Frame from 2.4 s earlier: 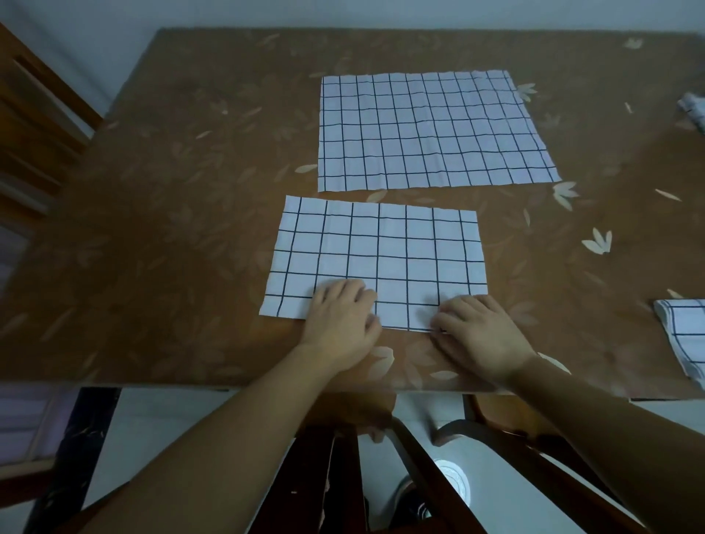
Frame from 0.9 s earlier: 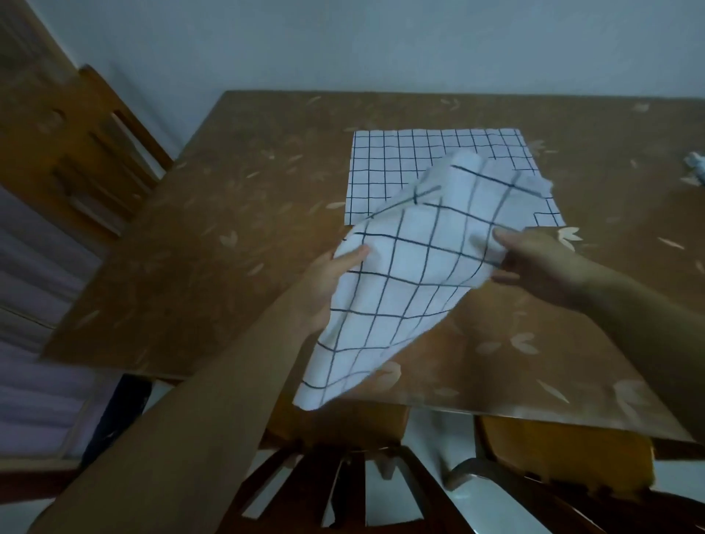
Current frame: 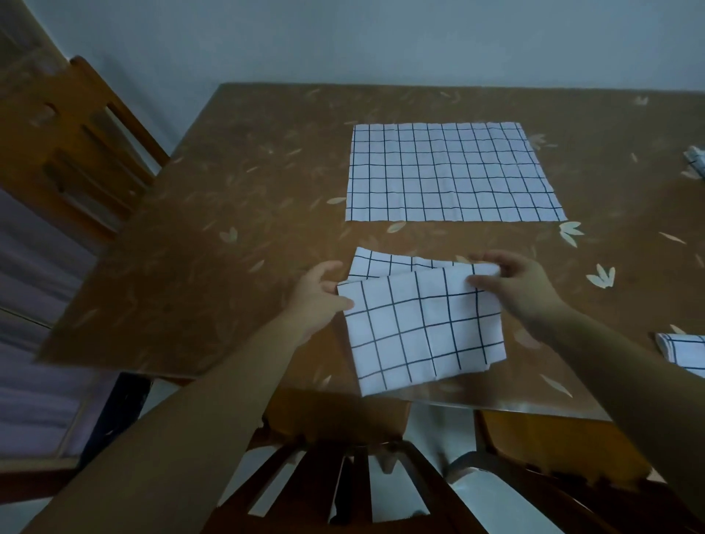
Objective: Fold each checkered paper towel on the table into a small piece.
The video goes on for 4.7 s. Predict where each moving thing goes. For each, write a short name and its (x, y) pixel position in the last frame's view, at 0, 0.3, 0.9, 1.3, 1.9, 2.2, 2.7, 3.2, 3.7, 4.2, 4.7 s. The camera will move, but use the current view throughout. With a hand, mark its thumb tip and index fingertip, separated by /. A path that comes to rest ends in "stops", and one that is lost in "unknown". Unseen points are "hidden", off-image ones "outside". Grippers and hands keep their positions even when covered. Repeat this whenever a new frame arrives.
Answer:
white checkered paper towel: (421, 314) (429, 282) (450, 282) (383, 290) (382, 275) (384, 266) (408, 234) (409, 289) (417, 271) (417, 314) (411, 296)
left hand: (352, 305)/(341, 264) (355, 251)/(356, 250) (385, 246)/(354, 253) (368, 241)/(366, 234) (354, 223)/(361, 224) (351, 210)/(363, 216) (361, 198)/(375, 195) (372, 262)/(371, 254) (364, 264)/(366, 253) (433, 267)/(410, 277) (421, 235)/(427, 235)
right hand: (466, 280)/(465, 258) (500, 253)/(499, 253) (471, 223)/(476, 241) (443, 225)/(441, 198) (435, 232)/(432, 226) (452, 217)/(464, 221) (486, 135)/(481, 145) (463, 259)/(474, 234) (479, 257)/(475, 246) (436, 246)/(447, 222) (453, 254)/(458, 269)

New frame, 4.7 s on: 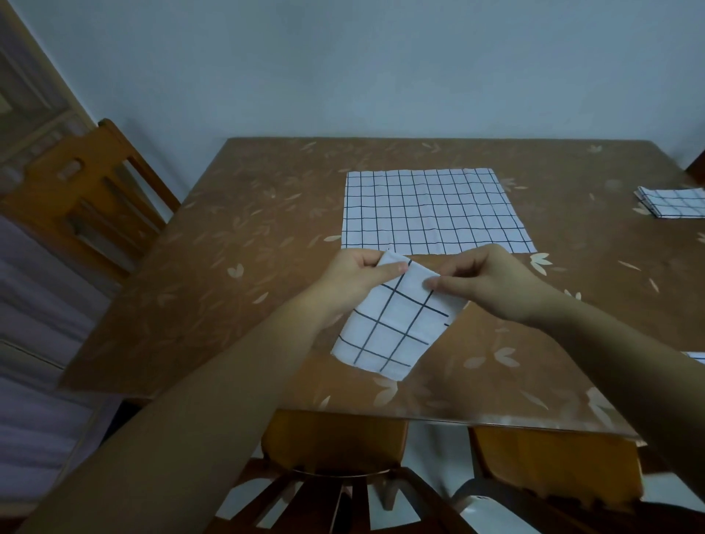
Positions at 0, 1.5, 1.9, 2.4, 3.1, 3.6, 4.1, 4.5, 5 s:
white checkered paper towel: (397, 317) (417, 327) (415, 335) (436, 274) (348, 340) (333, 343) stops
left hand: (402, 267)/(408, 267) (390, 281)/(386, 283) (406, 284)/(394, 289) (344, 330)/(344, 333) (322, 315)/(321, 307) (296, 345)/(297, 306) (294, 346)/(302, 308) (330, 347)/(332, 313) (318, 353)/(308, 316)
right hand: (428, 281)/(433, 293) (442, 284)/(449, 299) (406, 271)/(407, 274) (445, 212)/(445, 224) (393, 334)/(394, 338) (369, 325)/(376, 311) (373, 329)/(374, 314) (334, 343)/(339, 316) (353, 348)/(368, 317)

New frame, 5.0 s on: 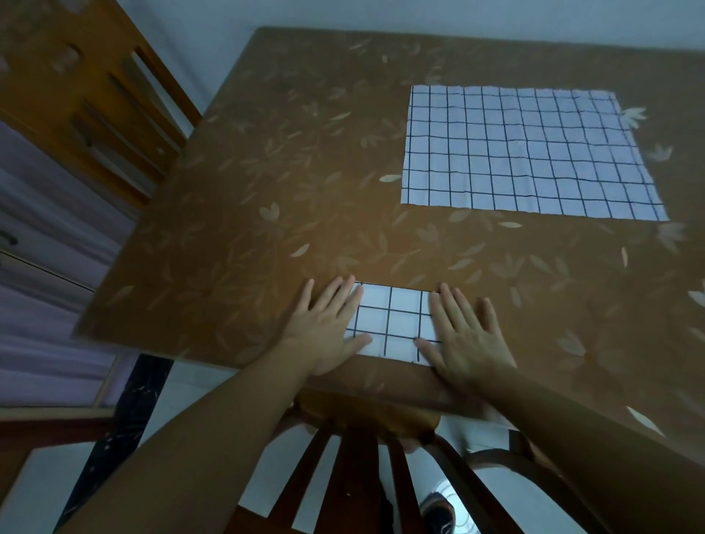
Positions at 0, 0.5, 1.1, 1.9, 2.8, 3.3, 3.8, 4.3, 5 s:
white checkered paper towel: (522, 149) (522, 149) (522, 149) (535, 142) (501, 150) (426, 179) (408, 268) (219, 229) (199, 195)
left hand: (371, 331)/(359, 281) (410, 289)/(399, 242) (459, 187)/(452, 159) (479, 217)/(459, 191) (449, 166)/(458, 163) (380, 240)/(409, 217) (382, 313)/(382, 288) (100, 137)/(130, 116) (165, 109)/(163, 115)
right hand: (419, 334)/(434, 290) (473, 307)/(493, 252) (571, 212)/(592, 190) (514, 219)/(523, 199) (501, 211)/(508, 161) (521, 172)/(486, 134) (482, 177)/(446, 146) (125, 47)/(19, 17) (208, 29)/(196, 18)

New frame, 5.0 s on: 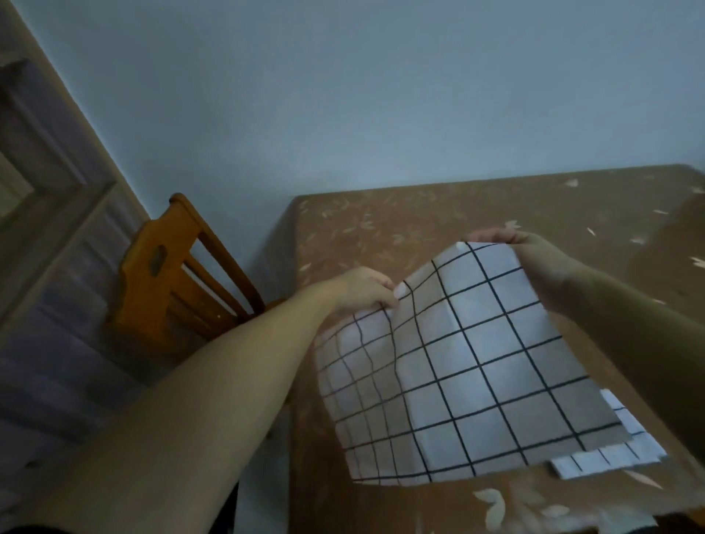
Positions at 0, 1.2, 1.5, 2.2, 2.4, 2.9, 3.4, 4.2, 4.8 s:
white checkered paper towel: (446, 369) (387, 335) (385, 337) (384, 334) (383, 334) (384, 334) (382, 309) (414, 369) (414, 324)
left hand: (397, 303)/(393, 308) (384, 320)/(393, 298) (385, 315)/(395, 294) (389, 339)/(399, 319) (389, 349)/(401, 329) (391, 350)/(399, 330) (397, 325)/(391, 330) (369, 313)/(358, 305) (367, 292)/(366, 291)
right hand: (477, 251)/(464, 245) (413, 317)/(425, 300) (407, 320)/(416, 299) (410, 333)/(426, 314) (418, 356)/(438, 341) (444, 380)/(457, 388) (465, 289)/(456, 302) (456, 322)/(485, 313) (479, 322)/(480, 324)

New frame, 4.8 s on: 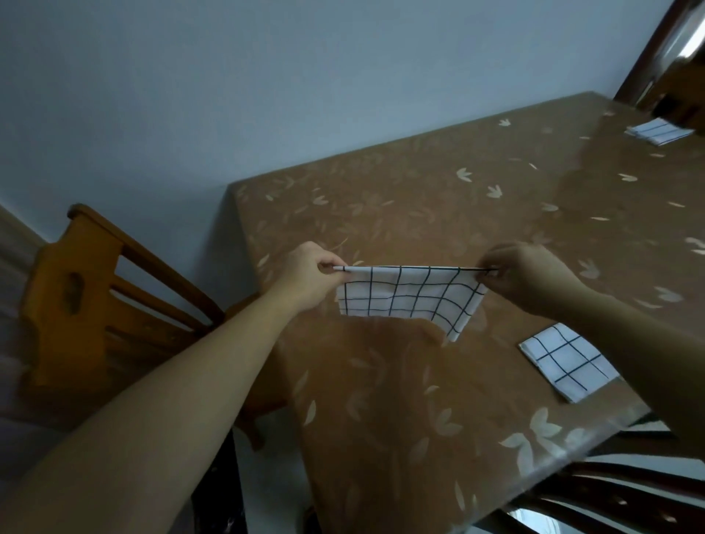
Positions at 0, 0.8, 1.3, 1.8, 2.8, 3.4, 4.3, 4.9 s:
white checkered paper towel: (410, 293) (402, 317) (400, 287) (437, 306) (412, 292) (434, 320) (411, 330) (374, 317)
left hand: (351, 270)/(349, 270) (411, 269)/(397, 277) (381, 227)/(384, 236) (380, 296)/(384, 303) (378, 264)/(376, 265) (395, 283)/(391, 281) (430, 268)/(409, 288) (393, 237)/(364, 263)
right hand: (477, 274)/(477, 276) (430, 273)/(442, 284) (471, 270)/(463, 279) (464, 256)/(456, 260) (474, 279)/(472, 279) (431, 277)/(426, 276) (430, 260)/(423, 276) (474, 374)/(481, 384)

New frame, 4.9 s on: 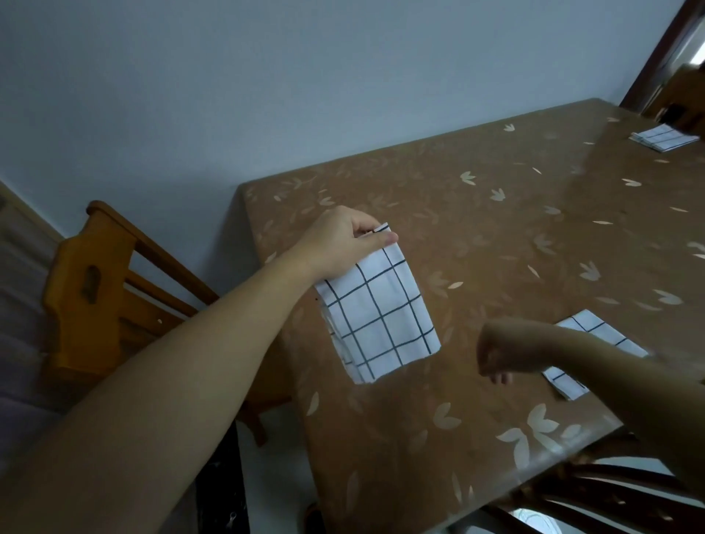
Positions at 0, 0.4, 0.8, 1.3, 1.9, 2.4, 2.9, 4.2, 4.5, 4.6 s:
white checkered paper towel: (377, 308) (393, 288) (396, 296) (390, 302) (273, 297) (262, 284) (291, 272) (297, 266) stops
left hand: (395, 233)/(368, 257) (357, 188)/(367, 224) (370, 252)/(372, 250) (372, 266)/(371, 265) (263, 297)/(264, 281) (243, 284)/(246, 270) (279, 298)/(277, 273) (283, 291)/(277, 262) (294, 290)/(281, 246) (296, 292)/(281, 246)
right hand: (473, 367)/(479, 377) (408, 280)/(406, 287) (400, 264)/(395, 268) (403, 227)/(391, 245) (285, 319)/(290, 310) (292, 305)/(291, 305) (321, 287)/(316, 287) (332, 287)/(336, 290) (331, 276)/(335, 283) (332, 278)/(334, 287)

